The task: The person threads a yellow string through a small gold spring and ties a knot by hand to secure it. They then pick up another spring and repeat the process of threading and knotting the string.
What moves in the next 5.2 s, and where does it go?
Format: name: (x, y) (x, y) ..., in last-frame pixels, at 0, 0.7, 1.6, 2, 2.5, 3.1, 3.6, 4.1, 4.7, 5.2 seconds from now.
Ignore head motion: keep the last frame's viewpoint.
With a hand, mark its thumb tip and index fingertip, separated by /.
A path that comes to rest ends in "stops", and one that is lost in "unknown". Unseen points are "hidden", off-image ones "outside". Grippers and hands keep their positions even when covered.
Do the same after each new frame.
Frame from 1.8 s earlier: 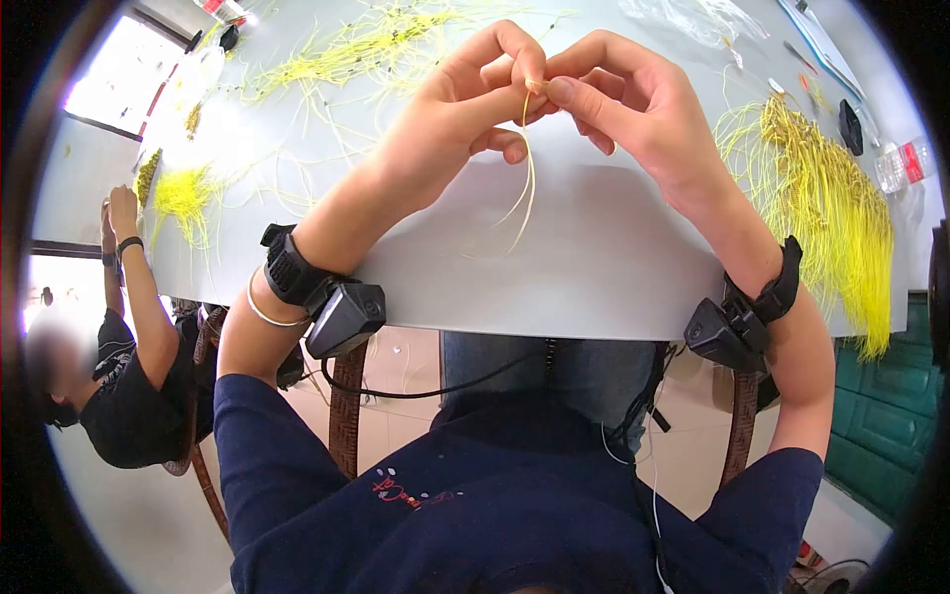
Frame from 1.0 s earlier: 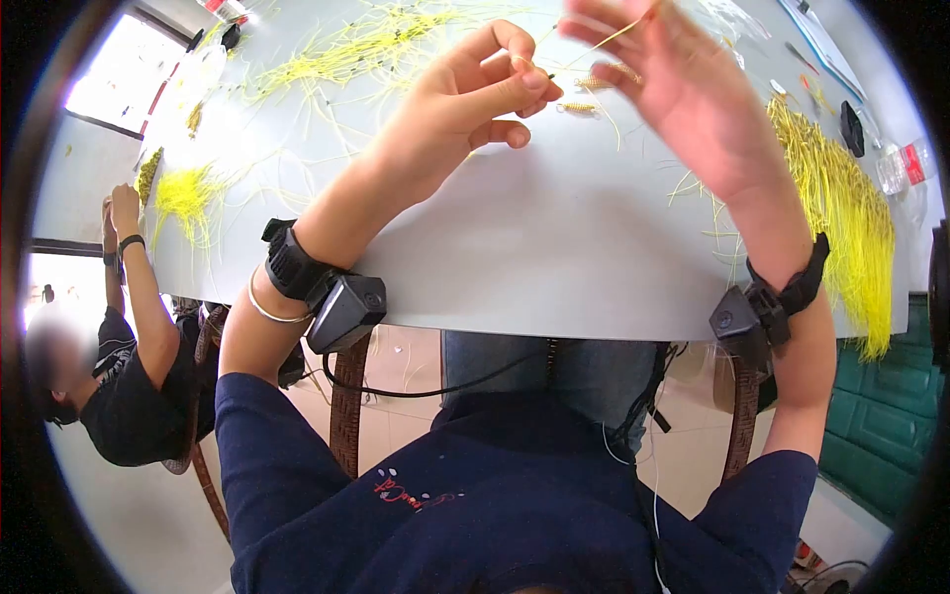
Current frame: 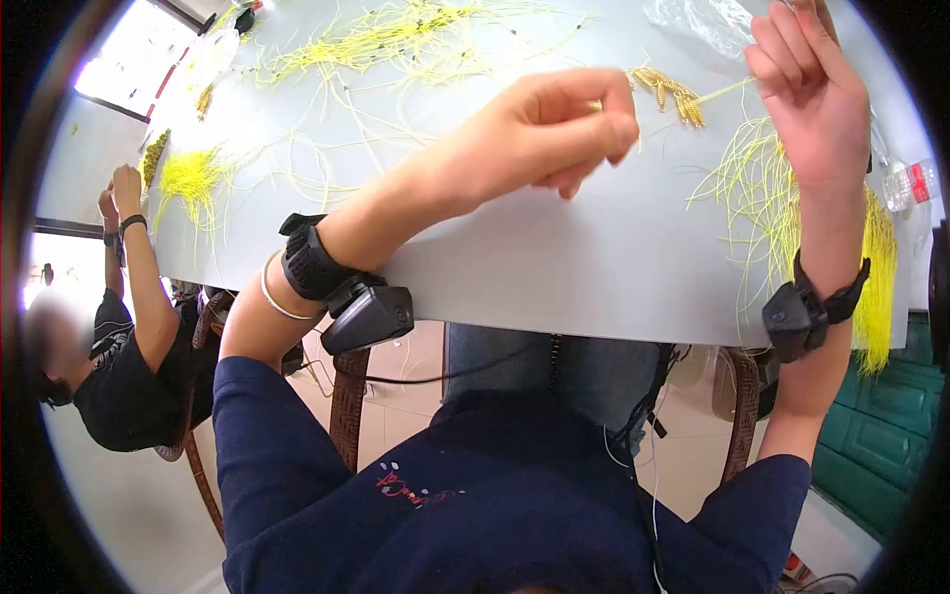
small gold spring: hidden (621, 96) (617, 296) (544, 422) (667, 242) (608, 80) (594, 57) (565, 42) (580, 54) (588, 65)
thin yellow string: (710, 97) (683, 93) (620, 180) (627, 114) (651, 148) (660, 111) (665, 120) (665, 80) (653, 125) (614, 101)
left hand: (635, 122)/(609, 157) (607, 97)/(608, 98) (595, 316)/(632, 300) (520, 427)/(542, 430) (644, 288)/(628, 279) (587, 82)/(602, 113) (582, 67)/(593, 93) (554, 37)/(573, 84) (581, 65)/(575, 97) (590, 75)/(582, 108)
right hand: outside (645, 98)/(639, 89) (622, 137)/(627, 140) (621, 74)/(615, 50) (607, 94)/(589, 65) (624, 70)/(592, 43) (631, 57)/(595, 57) (668, 42)/(666, 68) (638, 79)/(652, 107) (619, 82)/(613, 100)

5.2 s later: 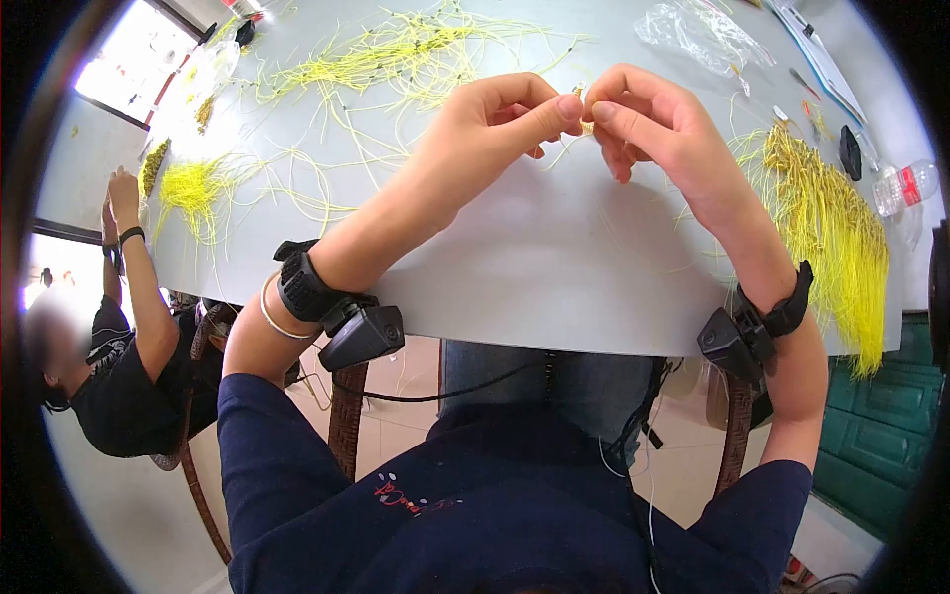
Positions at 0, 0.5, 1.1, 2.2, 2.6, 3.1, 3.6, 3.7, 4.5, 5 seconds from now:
small gold spring: (576, 92) (571, 87) hidden (593, 141) (586, 147) (574, 156) (552, 135) (553, 138) (561, 164) (535, 152)
thin yellow string: (601, 126) (622, 143) (587, 134) (580, 132) (573, 149) (584, 105) (574, 103) (580, 106) (623, 107) (607, 126)
left hand: (578, 103)/(571, 133) (573, 98)/(566, 127) (580, 117)/(568, 128) (573, 120)/(561, 123) (589, 126)/(593, 104) (594, 136)/(586, 70) (575, 113)/(577, 73) (578, 122)/(583, 91) (592, 129)/(595, 123) (562, 113)/(566, 104)
right hand: (605, 108)/(600, 126) (610, 117)/(607, 138) (590, 115)/(583, 118) (601, 115)/(604, 128) (592, 108)/(592, 122) (595, 112)/(594, 120) (601, 117)/(612, 119) (608, 108)/(616, 112) (606, 104)/(610, 105) (604, 105)/(593, 109)

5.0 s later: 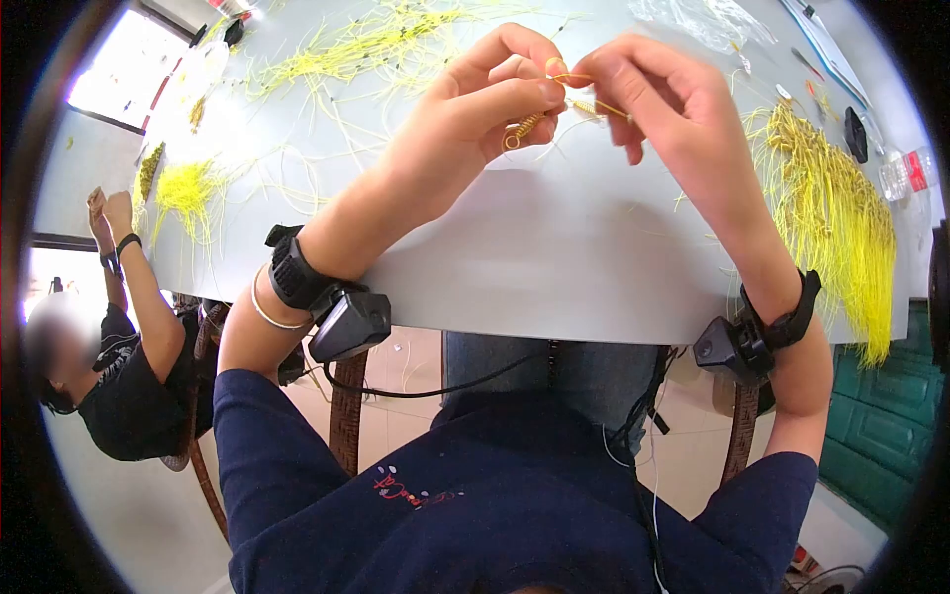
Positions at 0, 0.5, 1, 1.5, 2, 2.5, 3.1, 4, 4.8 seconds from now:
small gold spring: (521, 132) (524, 140) (526, 143) (544, 148) (532, 143) (537, 152) (542, 163) (530, 109) (559, 147)
thin yellow string: (598, 102) (591, 141) (561, 126) (605, 174) (585, 151) (635, 68) (621, 139) (445, 121) (652, 54)
left hand: (548, 90)/(552, 80) (557, 119)/(552, 110) (552, 102)/(537, 95) (562, 119)/(548, 111) (561, 91)/(554, 101) (572, 104)/(578, 102) (591, 145)/(585, 139) (551, 72)/(535, 68) (588, 109)/(576, 108)
right hand: (594, 79)/(583, 85) (578, 100)/(561, 99) (579, 86)/(559, 102) (571, 90)/(550, 90) (589, 88)/(569, 95) (762, 6)/(741, 34) (781, 19)/(756, 47) (633, 44)/(604, 70) outside

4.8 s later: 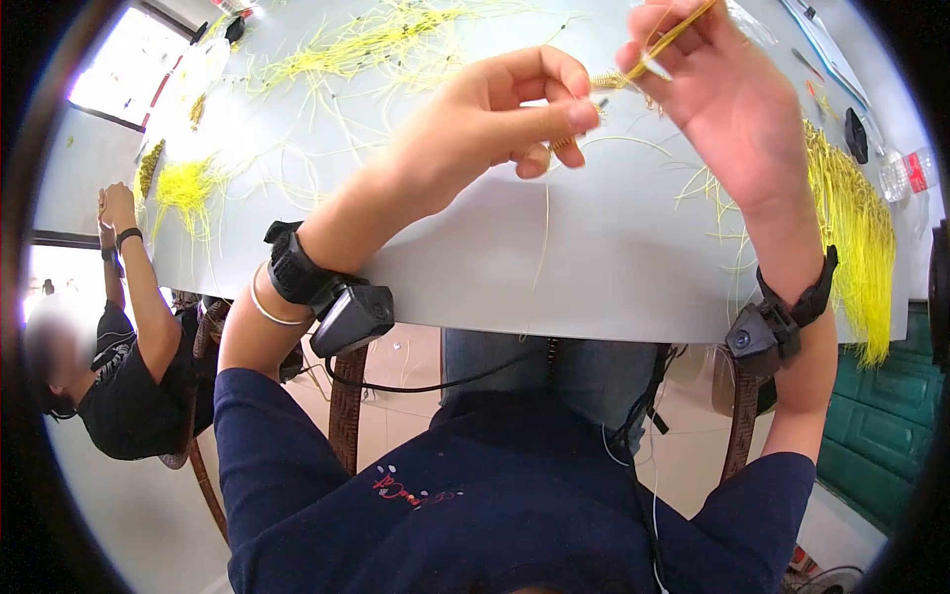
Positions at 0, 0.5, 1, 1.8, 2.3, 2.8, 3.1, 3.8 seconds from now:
small gold spring: (560, 143) (550, 156) (539, 170) (571, 62) (565, 87) (573, 107) (574, 83) (583, 81)
thin yellow string: (653, 50) (646, 141) (646, 101) (608, 108) (613, 90) (596, 105) (466, 239) (571, 95)
left hand: (590, 105)/(577, 104) (623, 241)/(640, 215) (608, 131)/(574, 186) (561, 70)/(553, 128) (548, 51)/(547, 103) (572, 83)/(564, 125) (565, 67)/(569, 105) (563, 80)/(563, 90)
right hand: outside outside/(722, 2) outside (604, 83)/(591, 88) (603, 103)/(614, 105) (608, 107)/(607, 101) (636, 46)/(636, 10) (604, 74)/(608, 76)

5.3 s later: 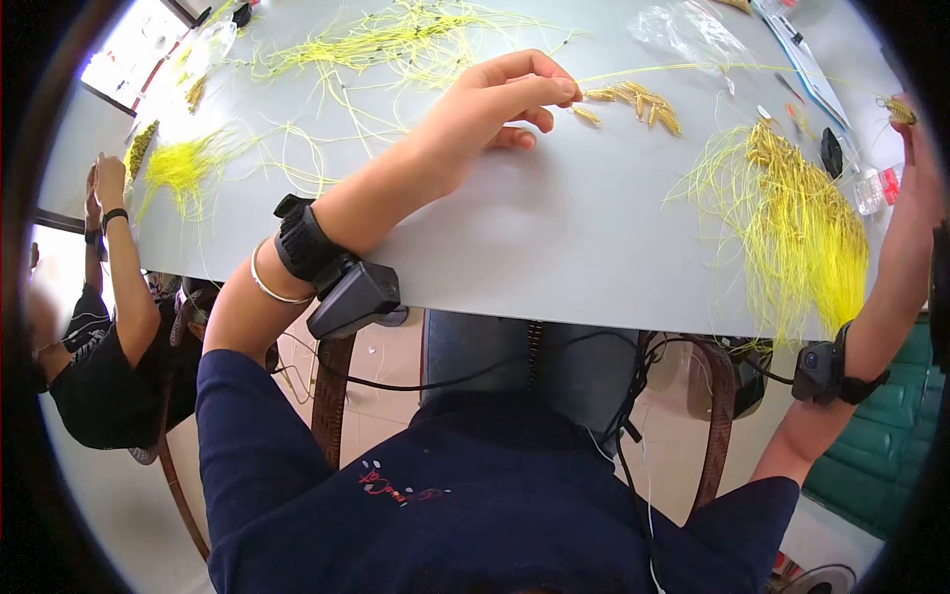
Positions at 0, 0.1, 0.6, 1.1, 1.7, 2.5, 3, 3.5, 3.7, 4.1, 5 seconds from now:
thin yellow string: (712, 67) (837, 102) hidden hidden hidden hidden hidden hidden hidden hidden hidden
thin yellow string: (374, 131) (374, 131) (374, 131) (374, 131) (374, 131) (374, 131) (452, 150) (588, 109) (596, 110) (607, 112) (696, 62)
left hand: (568, 85)/(564, 101) (566, 82)/(562, 98) (569, 88)/(569, 108) (566, 92)/(567, 111) (565, 97)/(573, 109) (436, 78)/(428, 73) (446, 144)/(442, 132) (571, 121)/(555, 113) (576, 123)/(558, 113) (586, 129)/(566, 117) (569, 119)/(571, 109)

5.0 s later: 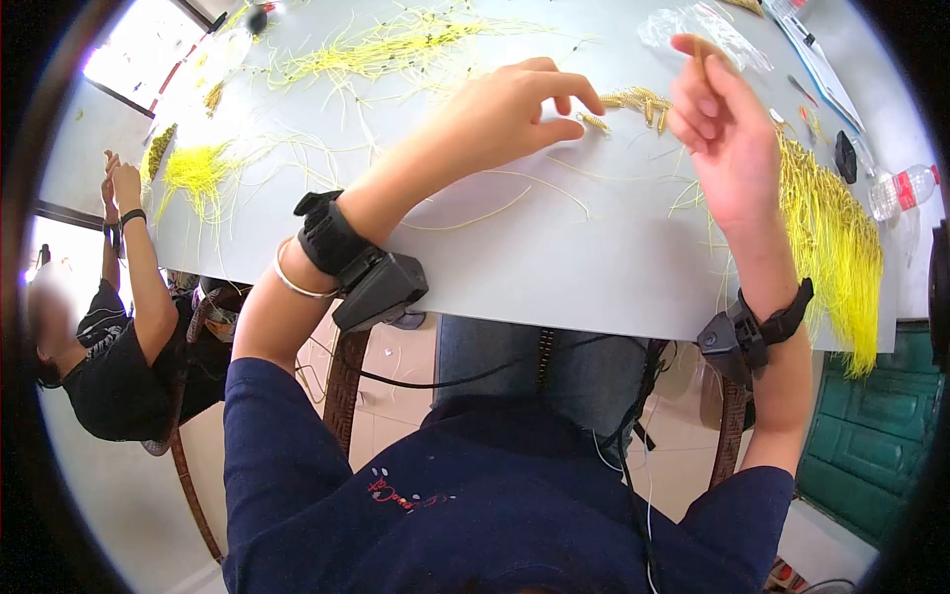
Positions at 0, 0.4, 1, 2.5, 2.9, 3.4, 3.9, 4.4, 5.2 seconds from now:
small gold spring: (594, 122) (596, 113) (599, 99) (609, 133) (606, 146) (608, 150) (613, 145) (613, 148) (626, 136)
thin yellow string: (699, 67) (653, 127) (628, 105) (614, 126) (605, 114) (607, 113) (608, 111) (606, 115) (627, 98)
left hand: (577, 127)/(578, 116) (575, 80)/(582, 81) (595, 94)/(608, 97) (602, 132)/(596, 123) (592, 118)/(587, 112) (602, 129)/(595, 124) (597, 130)/(590, 124) (599, 136)/(589, 129) (588, 100)/(579, 148)
right hand: (716, 63)/(676, 45) (640, 97)/(631, 89) (635, 102)/(632, 99) (621, 120)/(610, 116) (613, 120)/(609, 134) (619, 124)/(619, 138) (622, 119)/(626, 131) (622, 121)/(623, 133) (638, 100)/(628, 105)

